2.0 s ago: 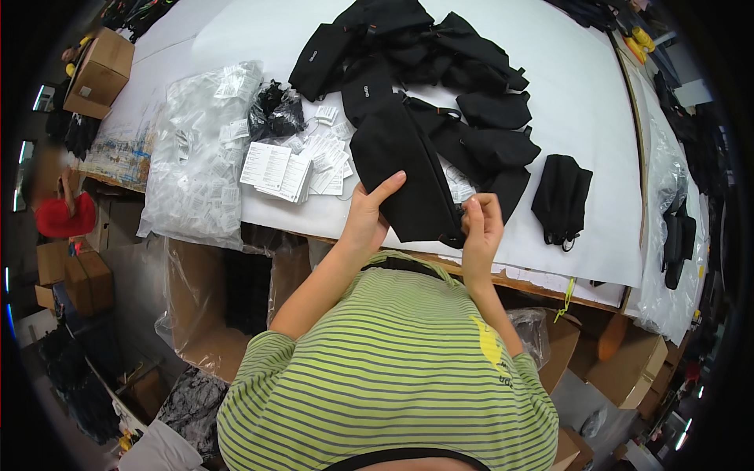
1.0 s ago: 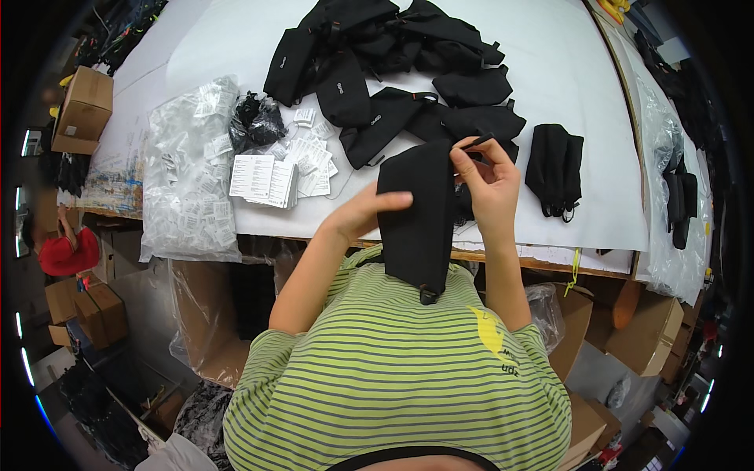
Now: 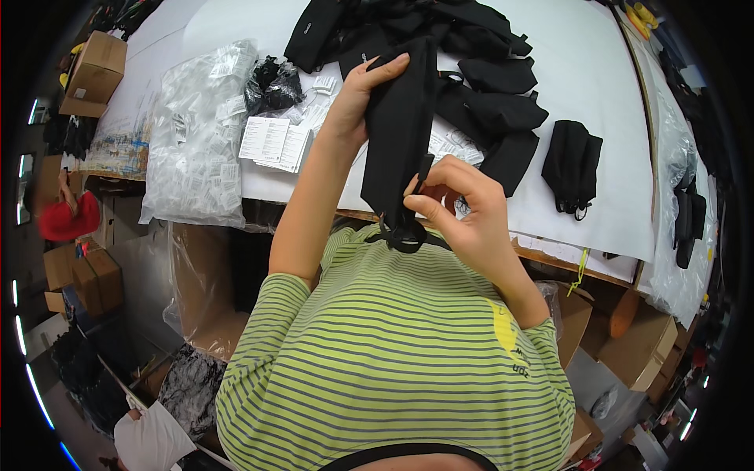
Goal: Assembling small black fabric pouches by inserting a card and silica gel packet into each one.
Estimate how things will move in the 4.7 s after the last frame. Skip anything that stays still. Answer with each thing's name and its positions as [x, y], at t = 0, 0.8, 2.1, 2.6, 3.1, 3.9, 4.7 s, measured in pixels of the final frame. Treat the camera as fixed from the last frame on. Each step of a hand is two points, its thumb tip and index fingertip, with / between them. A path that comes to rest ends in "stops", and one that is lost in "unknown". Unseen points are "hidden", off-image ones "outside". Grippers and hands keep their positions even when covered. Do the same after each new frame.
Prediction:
black fabric pouch: [398, 135] [393, 114] [461, 193] [631, 174] [605, 176] stops
black and white tag card: hidden hidden hidden [264, 138] [260, 139] [377, 191] [379, 172]
bundle of black strings: [478, 188] [478, 188] [478, 188] [478, 188] [478, 188] [478, 188] [485, 148]
left hand: [402, 61]/[412, 66] [374, 58]/[388, 62] [324, 115]/[359, 135] [273, 142]/[255, 127] [263, 140]/[263, 129] [371, 196]/[371, 177] [381, 172]/[381, 157]
right hand: [415, 197]/[425, 192] [441, 192]/[446, 155] [512, 189]/[511, 173] [619, 198]/[629, 197] [516, 178]/[520, 172] [471, 144]/[475, 140] [505, 112]/[509, 95]

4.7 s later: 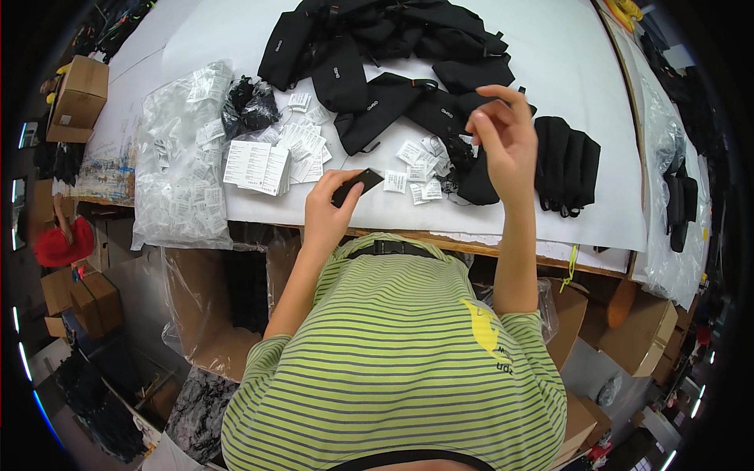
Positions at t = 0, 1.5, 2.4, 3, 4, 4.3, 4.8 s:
black fabric pouch: [375, 111] [375, 111] [372, 107] [367, 152] [366, 159] [368, 159] [373, 164]
black and white tag card: [357, 187] [416, 218] [415, 206] [428, 206] [427, 228] [421, 229] [421, 231]
thin black tag string: [469, 132] [435, 176] [439, 189] [427, 192] [415, 205] [410, 205] hidden
left hand: [359, 187]/[358, 172] [431, 180]/[431, 177] [419, 97]/[419, 86] [387, 190]/[376, 188] [400, 209]/[404, 194] [396, 209]/[393, 204] [409, 220]/[408, 203]
right hand: [477, 119]/[480, 100] [435, 174]/[433, 185] [446, 192]/[442, 197] [427, 200]/[430, 200] [423, 206]/[424, 203] [416, 206]/[416, 206] [424, 207]/[421, 206]

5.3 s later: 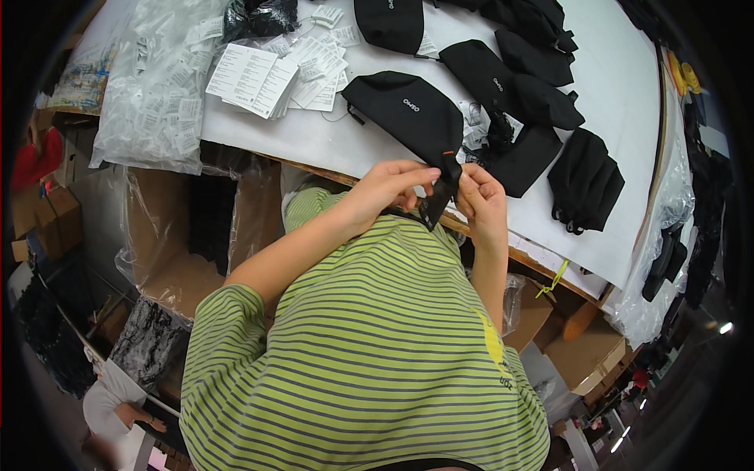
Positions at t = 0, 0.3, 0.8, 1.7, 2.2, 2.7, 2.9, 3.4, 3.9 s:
black fabric pouch: [406, 114] [412, 115] [408, 114] [388, 150] [388, 146] [380, 140] [377, 144] stops
black and white tag card: [435, 201] [440, 199] [434, 194] [411, 180] [404, 171] [400, 169] stops
thin black tag string: hidden hidden [455, 169] [405, 115] [397, 110] [390, 106] [388, 107] [384, 105] [380, 108]
left hand: [434, 175]/[438, 180] [428, 172]/[429, 171] [418, 183]/[410, 169] [369, 120]/[366, 109] [370, 115]/[375, 120] [369, 135]/[356, 128] [361, 134]/[356, 127] [349, 128]/[353, 125] [351, 138]/[351, 129]
right hand: [461, 174]/[450, 173] [467, 174]/[459, 173] [459, 173]/[454, 171] [405, 129]/[409, 117] [402, 128]/[403, 123] [398, 117]/[402, 114] [400, 116]/[402, 108] [401, 113]/[404, 109] [396, 115]/[398, 106]

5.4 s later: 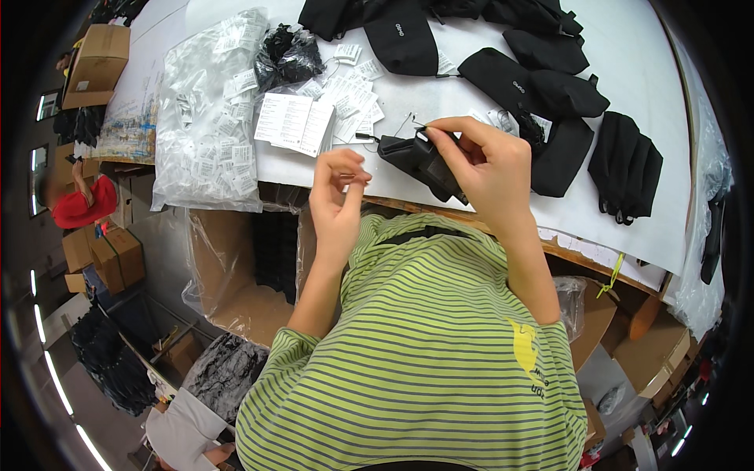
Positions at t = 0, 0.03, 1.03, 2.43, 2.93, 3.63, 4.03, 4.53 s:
black fabric pouch: [412, 162] [412, 162] [439, 196] [480, 186] [470, 197] [472, 146] [478, 174] [471, 187]
black and white tag card: [443, 177] [443, 176] [504, 184] [519, 219] [509, 211] [507, 174] [522, 194] [529, 221]
thin black tag string: [421, 127] [421, 127] [518, 174] [541, 218] [507, 226] [522, 196] [532, 187] [559, 204]
left hand: [353, 167]/[367, 177] [354, 172]/[366, 182] [434, 202]/[439, 194] [461, 200]/[474, 206] [497, 235]/[494, 239] [472, 201]/[454, 165] [457, 179]/[450, 161] [453, 199]/[447, 187]
right hand: [434, 136]/[437, 130] [435, 137]/[438, 131] [519, 186]/[521, 178] [558, 226]/[561, 210] [518, 225]/[515, 221] [521, 201]/[523, 199] [548, 196]/[547, 198] [582, 208]/[575, 203]

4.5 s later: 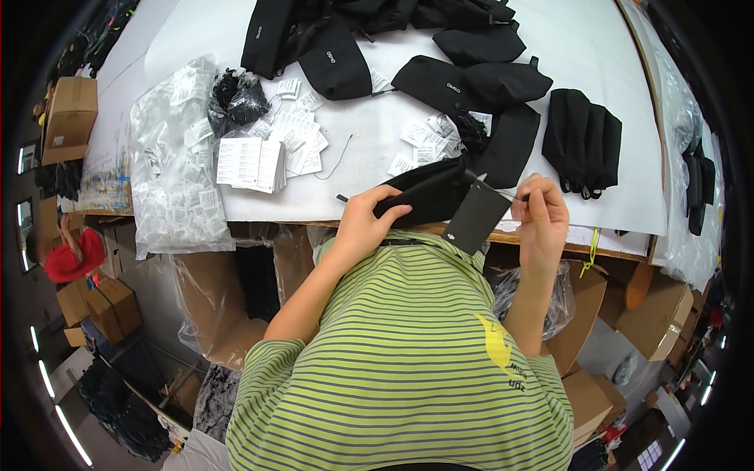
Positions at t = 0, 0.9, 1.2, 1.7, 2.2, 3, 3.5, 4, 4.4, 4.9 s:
black fabric pouch: [422, 194] [405, 222] [409, 225] [410, 227] [423, 231] [422, 209] [346, 211] [377, 172] [411, 190] [364, 155]
black and white tag card: [476, 217] [530, 133] [528, 129] [533, 120] hidden hidden hidden hidden hidden hidden
thin black tag string: [504, 194] [500, 180] [505, 182] [506, 184] hidden hidden hidden hidden hidden hidden
left hand: [406, 209]/[399, 199] [384, 239]/[377, 223] [386, 242]/[379, 225] [390, 242]/[385, 224] [411, 237]/[409, 220] [393, 151]/[387, 138] [328, 208]/[359, 173] [368, 197]/[370, 152] [411, 199]/[409, 167] [354, 148]/[364, 130]
right hand: [528, 193]/[521, 189] [538, 141]/[520, 141] [535, 127]/[521, 150] [550, 117]/[533, 124] [427, 216]/[438, 209] [447, 247]/[460, 237] [421, 246]/[417, 224] [449, 177]/[437, 169] [464, 133]/[474, 131] [414, 245]/[420, 235]

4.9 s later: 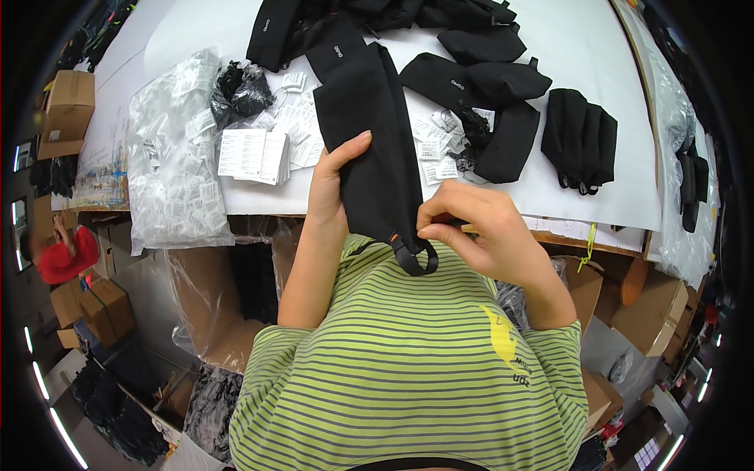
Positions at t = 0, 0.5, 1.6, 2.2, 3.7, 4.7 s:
black fabric pouch: [371, 147] [372, 144] [407, 144] [419, 202] [619, 152] [619, 152]
black and white tag card: hidden hidden hidden [238, 151] [240, 148] [277, 172]
left hand: [364, 139]/[373, 122] [379, 137]/[379, 117] [363, 142]/[372, 130] [382, 211]/[387, 173] [229, 153]/[218, 162] [302, 171]/[294, 165]
right hand: [426, 233]/[433, 223] [428, 232]/[433, 224] [442, 199]/[414, 173] [490, 203]/[486, 181] [498, 175]/[502, 168] [361, 129]/[365, 124]

